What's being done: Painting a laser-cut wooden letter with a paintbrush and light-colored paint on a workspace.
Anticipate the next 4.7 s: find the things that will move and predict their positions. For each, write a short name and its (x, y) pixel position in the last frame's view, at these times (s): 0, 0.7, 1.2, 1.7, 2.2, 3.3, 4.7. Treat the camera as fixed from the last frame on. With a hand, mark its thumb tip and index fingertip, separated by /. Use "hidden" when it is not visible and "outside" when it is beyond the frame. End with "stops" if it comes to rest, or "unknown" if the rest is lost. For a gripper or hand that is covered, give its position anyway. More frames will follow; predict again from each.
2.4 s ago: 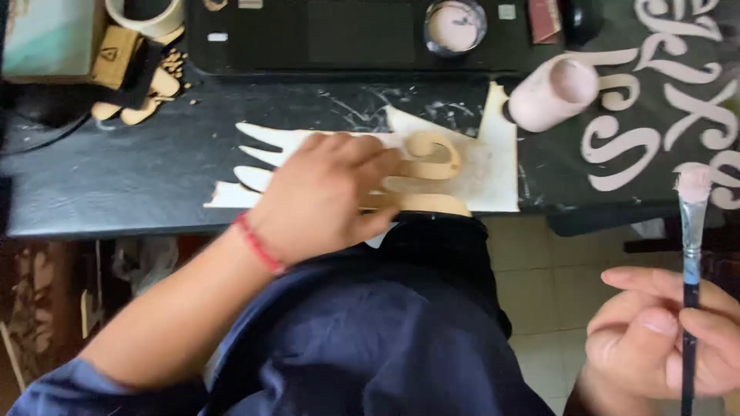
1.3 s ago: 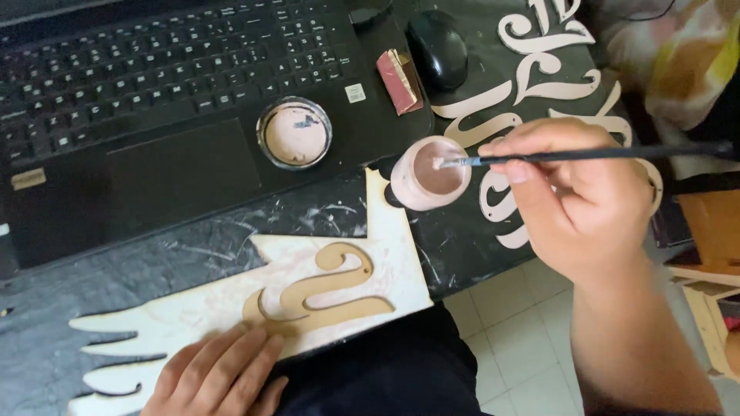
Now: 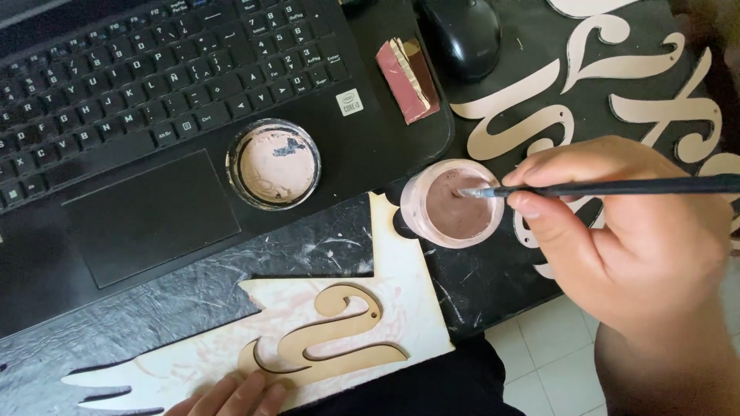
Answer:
black-handled paintbrush: (613, 187) (612, 184) (627, 241) (466, 391) (438, 361) (418, 391) (408, 365)
laser-cut wooden script letter: (324, 334) (324, 334) (308, 347) (290, 374) (280, 383) (276, 387) (270, 390)
left hand: (284, 399)/(282, 383) (283, 410)/(279, 382) outside/(274, 402) outside/(266, 413) outside outside outside
right hand: (524, 177)/(534, 170) (666, 159)/(628, 205) outside/(655, 260) (465, 380)/(491, 392) (407, 341)/(430, 352) (372, 365)/(395, 375) (371, 338)/(382, 361)

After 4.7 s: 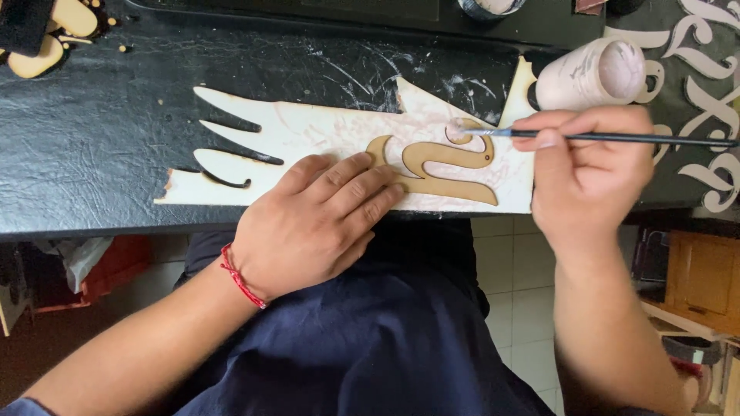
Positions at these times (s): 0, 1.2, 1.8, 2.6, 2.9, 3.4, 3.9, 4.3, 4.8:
black-handled paintbrush: (594, 136) (614, 130) (616, 119) (610, 94) (634, 98) (641, 95) (626, 105) (641, 110) (637, 117)
right hand: (552, 125)/(573, 131) (558, 127)/(579, 128) (559, 114)/(578, 119) (554, 101)/(573, 96) (591, 104)/(609, 95) (589, 100)/(609, 92) (575, 106)/(595, 105) (586, 107)/(609, 109) (581, 112)/(603, 114)

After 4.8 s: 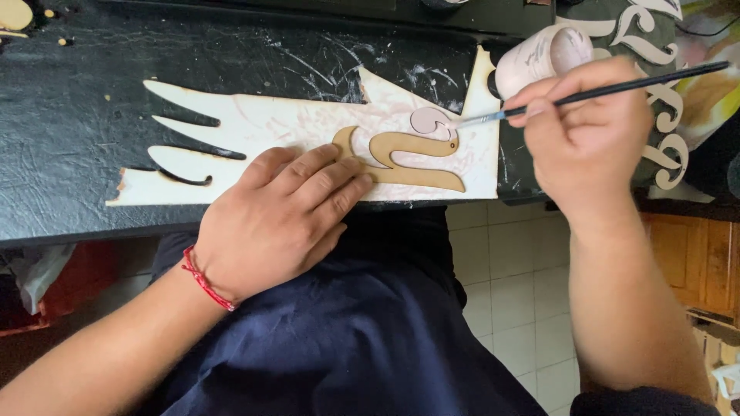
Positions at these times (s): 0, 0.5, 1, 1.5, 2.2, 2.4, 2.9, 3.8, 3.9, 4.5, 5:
black-handled paintbrush: (587, 95) (587, 126) (586, 140) (568, 158) (542, 149) (540, 154) (526, 167) (470, 212) (471, 214) (565, 185) (578, 138)
right hand: (538, 94)/(557, 93) (540, 114)/(555, 118) (541, 130)/(561, 131) (515, 144)/(536, 150) (506, 134)/(530, 140) (490, 138)/(514, 143) (518, 153)/(535, 158) (464, 209)/(474, 225) (465, 211)/(475, 227) (551, 180)/(583, 165) (532, 136)/(552, 132)

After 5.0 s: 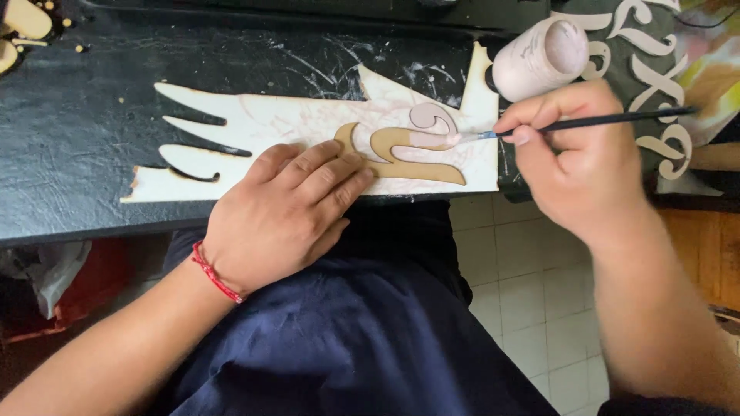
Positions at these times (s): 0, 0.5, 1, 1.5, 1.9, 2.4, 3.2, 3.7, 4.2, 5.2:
black-handled paintbrush: (571, 124) (536, 93) (542, 99) (526, 105) (542, 127) (549, 127) (560, 131) (598, 83) (534, 49) (505, 73)
right hand: (527, 124)/(546, 119) (480, 103)/(499, 98) (499, 113)/(499, 112) (477, 115)/(494, 115) (503, 140)/(517, 134) (497, 134)/(508, 134) (504, 132)/(517, 137) (544, 97)/(568, 81) (486, 74)/(500, 57) (458, 95)/(462, 73)

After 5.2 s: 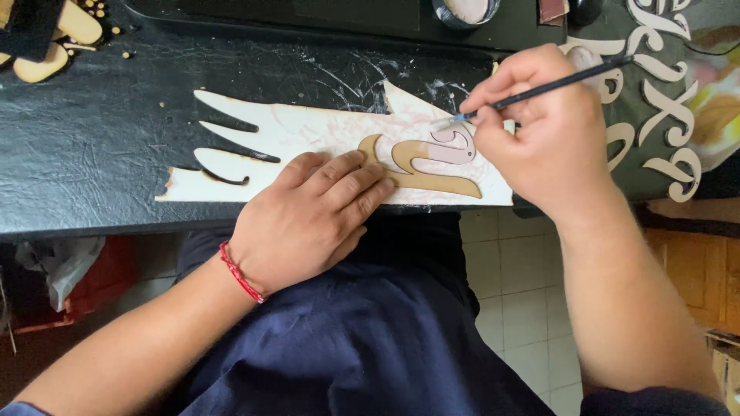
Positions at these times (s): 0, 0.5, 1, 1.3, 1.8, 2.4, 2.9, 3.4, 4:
black-handled paintbrush: (532, 92) (554, 108) (703, 60) outside (658, 58) outside (592, 154) (527, 177) (555, 145)
laser-cut wooden script letter: (422, 151) (422, 151) (429, 150) (438, 151) (441, 152) (439, 150) (432, 148) (425, 146) (425, 146)
left hand: (374, 226)/(394, 180) (373, 228)/(394, 180) (376, 224)/(397, 176) (380, 227)/(402, 178) (386, 221)/(405, 176) (385, 220)/(403, 176) (379, 207)/(397, 176) stops
right hand: (484, 111)/(492, 91) (515, 129)/(508, 96) outside/(739, 46) (673, 55)/(695, 44) (628, 58)/(641, 57) (723, 34)/(726, 38) (573, 140)/(584, 142) (499, 164)/(507, 166) (522, 133)/(530, 141)

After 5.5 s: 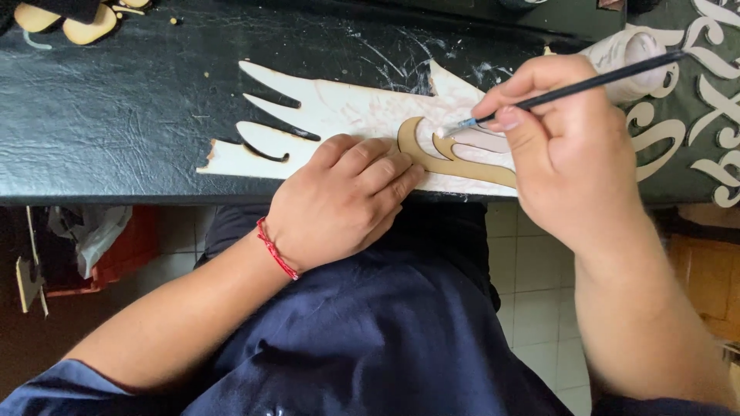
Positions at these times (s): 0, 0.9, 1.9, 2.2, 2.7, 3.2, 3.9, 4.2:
black-handled paintbrush: (561, 92) (557, 131) (600, 132) (579, 144) (602, 129) (613, 103) (614, 104) (587, 111)
right hand: (505, 103)/(508, 89) (514, 132)/(529, 122) (553, 122)/(580, 129) (527, 144)/(546, 144) (554, 130)/(577, 128) (573, 101)/(605, 96) (565, 99)/(591, 99) (536, 105)/(552, 107)

